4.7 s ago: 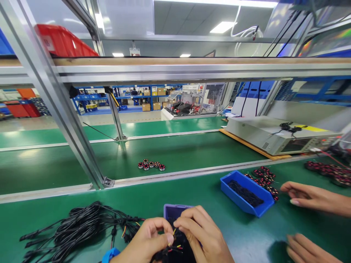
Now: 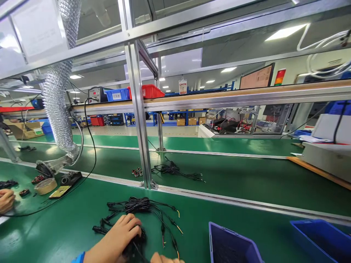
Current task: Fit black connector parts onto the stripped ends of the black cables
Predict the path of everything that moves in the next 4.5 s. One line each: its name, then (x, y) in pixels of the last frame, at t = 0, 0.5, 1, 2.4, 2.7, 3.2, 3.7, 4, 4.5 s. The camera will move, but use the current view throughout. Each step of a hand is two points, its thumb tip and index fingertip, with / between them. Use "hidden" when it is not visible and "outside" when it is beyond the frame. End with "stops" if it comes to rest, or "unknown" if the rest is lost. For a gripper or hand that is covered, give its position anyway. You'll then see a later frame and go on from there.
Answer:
bunch of black cables: (132, 245) (187, 247) outside (209, 233) (206, 232) stops
left hand: (127, 251)/(143, 236) (198, 252)/(201, 258) (227, 258)/outside (230, 234)/(220, 245) (226, 235)/(218, 244) (227, 236)/(218, 245) (227, 234)/(219, 244) (225, 234)/(218, 244) (229, 239)/(218, 248)

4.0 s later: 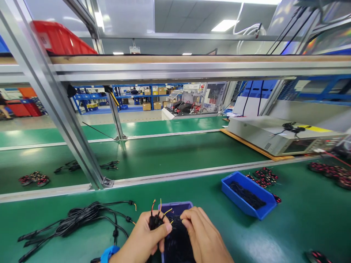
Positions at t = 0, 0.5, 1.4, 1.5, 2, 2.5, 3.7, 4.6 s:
bunch of black cables: (156, 223) (156, 226) (157, 227) (158, 227) (157, 226) (163, 226) (159, 228) (155, 228)
left hand: (174, 219)/(169, 228) (177, 224)/(168, 233) (178, 227)/(171, 236) (177, 227)/(172, 237) (176, 226)/(170, 232) (177, 231)/(172, 225) (174, 221)/(166, 225) (172, 216)/(165, 227)
right hand: (187, 217)/(180, 226) (187, 222)/(177, 224) (181, 217)/(179, 229) (181, 216)/(179, 229) (178, 226)/(172, 234) (179, 234)/(172, 221) (181, 218)/(177, 222) (180, 225)/(176, 229)

